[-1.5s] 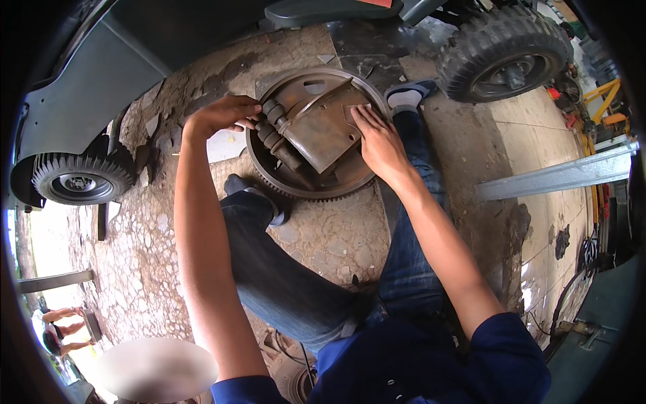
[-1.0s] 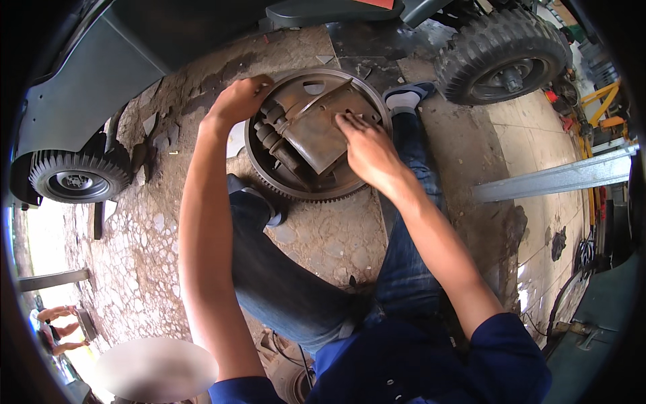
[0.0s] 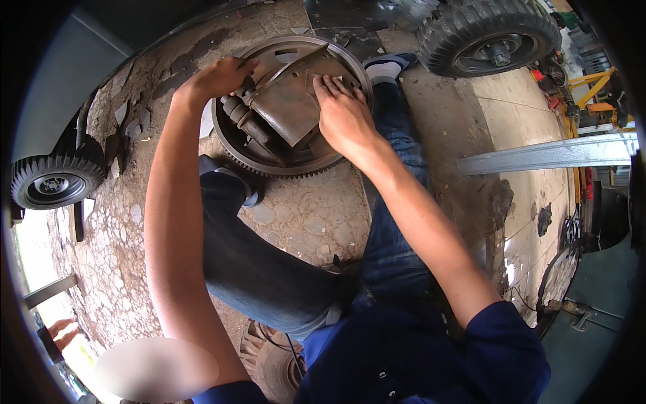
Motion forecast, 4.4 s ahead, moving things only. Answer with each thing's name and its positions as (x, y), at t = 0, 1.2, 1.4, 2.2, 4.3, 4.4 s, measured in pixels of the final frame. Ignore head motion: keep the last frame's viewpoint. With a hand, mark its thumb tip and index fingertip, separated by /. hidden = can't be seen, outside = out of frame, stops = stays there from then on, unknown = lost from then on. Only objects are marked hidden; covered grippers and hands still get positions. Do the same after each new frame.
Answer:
small piece of reddish sandpaper: (320, 83) (319, 84) (321, 78) (330, 76) stops
left hand: (258, 61)/(249, 74) (265, 68)/(258, 69) (264, 67)/(259, 68) (265, 67)/(259, 66) (254, 75)/(259, 72) (252, 76)/(258, 73)
right hand: (328, 109)/(323, 79) (317, 105)/(322, 81) (317, 99)/(323, 77) (329, 94)/(334, 75) (323, 94)/(328, 74) (320, 90)/(325, 71)

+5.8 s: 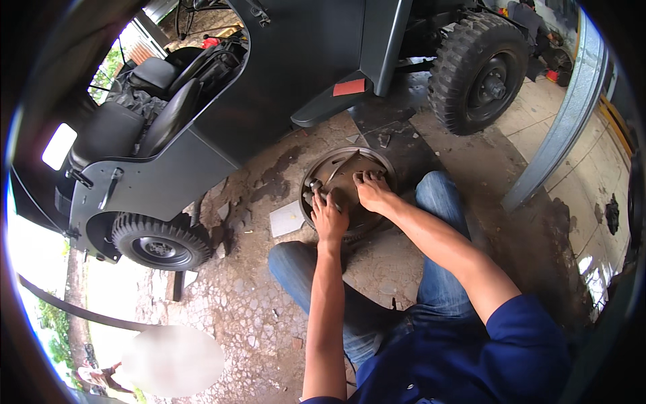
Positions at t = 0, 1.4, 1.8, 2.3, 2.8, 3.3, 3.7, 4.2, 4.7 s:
small piece of reddish sandpaper: hidden (367, 154) (368, 164) (332, 142) (342, 160) (347, 150) (358, 141) (380, 139) (384, 141)
small dark metal part: hidden hidden hidden hidden hidden (285, 184) (271, 191) (257, 179) (266, 181)
left hand: (345, 205)/(329, 190) (303, 186)/(299, 176) (312, 177)/(308, 179) (312, 193)/(310, 193) (305, 184)/(303, 189) (294, 183)/(293, 187) (275, 192)/(277, 187) (265, 175)/(266, 175) (300, 179)/(298, 179)
right hand: (361, 188)/(357, 173) (373, 160)/(365, 155) (379, 171)/(368, 166) (346, 150)/(337, 144) (350, 166)/(341, 159) (356, 155)/(348, 149) (365, 142)/(357, 137) (386, 139)/(385, 134) (389, 141)/(389, 134)

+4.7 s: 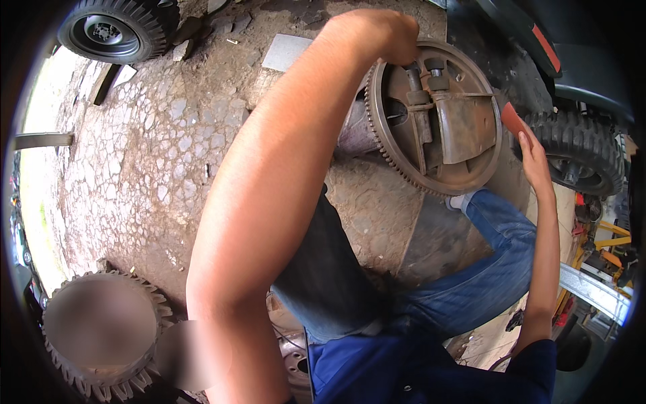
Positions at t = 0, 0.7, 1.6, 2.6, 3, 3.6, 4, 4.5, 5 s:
small piece of reddish sandpaper: (513, 120) (503, 132) (547, 140) (461, 146) (457, 157) (446, 169) (440, 162) (422, 153) (464, 168)
small dark metal part: (360, 3) (373, 23) (454, 88) (425, 138) hidden hidden hidden hidden hidden
left hand: (412, 51)/(399, 43) (391, 27)/(382, 25) (467, 99)/(468, 65) (435, 149)/(434, 122) (444, 175)/(442, 144) (442, 180)/(440, 154) (419, 171)/(417, 148) (414, 166)/(415, 146) (437, 152)/(425, 127)
right hand: (522, 132)/(519, 119) (514, 153)/(504, 126) (537, 166)/(550, 130) (449, 175)/(450, 143) (446, 190)/(445, 157) (445, 193)/(446, 159) (430, 191)/(427, 166) (417, 173)/(415, 147) (459, 188)/(461, 153)

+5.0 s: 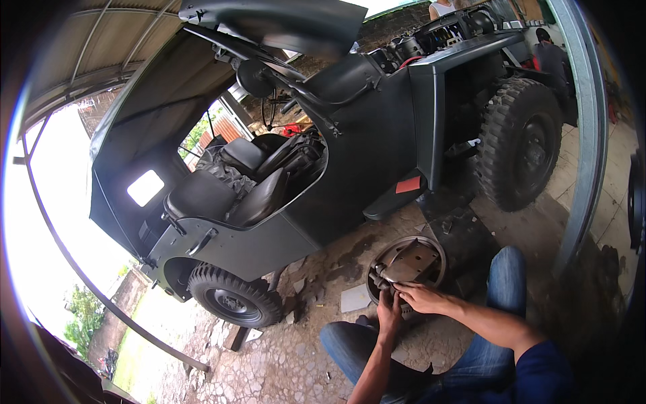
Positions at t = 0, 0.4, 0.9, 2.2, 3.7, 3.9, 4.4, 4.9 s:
small piece of reddish sandpaper: (397, 287) (392, 199) (387, 219) (387, 257) (403, 294) stops
small dark metal part: hidden (376, 204) (384, 235) (383, 271) (405, 303) stops
left hand: (395, 291)/(387, 287) (381, 210)/(375, 196) (399, 234)/(387, 224) (388, 274)/(386, 266) (411, 303)/(406, 297) stops
right hand: (399, 295)/(393, 283) (397, 221)/(391, 193) (398, 237)/(389, 214) (402, 272)/(391, 259) (410, 303)/(405, 291) stops

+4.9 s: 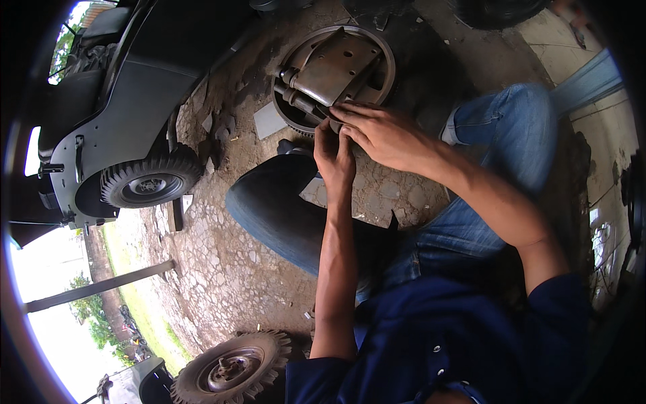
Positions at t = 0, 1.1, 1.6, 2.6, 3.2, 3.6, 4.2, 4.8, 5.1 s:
small piece of reddish sandpaper: (335, 114) (329, 127) (343, 115) (331, 119) (329, 122) (325, 131) (332, 125) (341, 118) (328, 126)
small dark metal part: (335, 125) (335, 140) (337, 127) (335, 132) hidden hidden (337, 137) (340, 131) (335, 142)
right hand: (344, 133)/(335, 114) (347, 138)/(335, 120) (349, 128)/(342, 110) (348, 142)/(338, 121) (344, 147)/(329, 126) (349, 147)/(336, 126) (351, 141)/(334, 125) (356, 133)/(339, 116) (352, 135)/(336, 120)

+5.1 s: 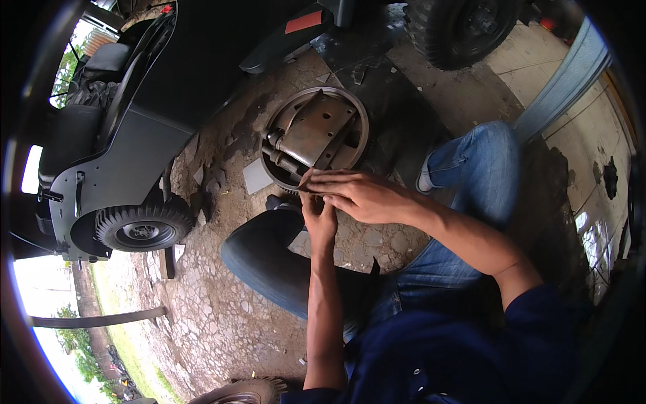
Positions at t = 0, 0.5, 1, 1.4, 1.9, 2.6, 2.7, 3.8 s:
small piece of reddish sandpaper: (309, 188) (310, 186) (310, 184) (308, 189) (310, 186) (307, 191) (307, 189) (323, 181)
small dark metal part: (317, 200) (318, 196) (316, 194) (314, 200) (312, 196) hidden hidden (325, 190)
left hand: (331, 192)/(317, 175) (330, 190)/(321, 176) (328, 188)/(314, 171) (327, 191)/(316, 175) (323, 191)/(312, 171) (312, 196)/(310, 178) (310, 196)/(310, 177) (333, 191)/(325, 174)

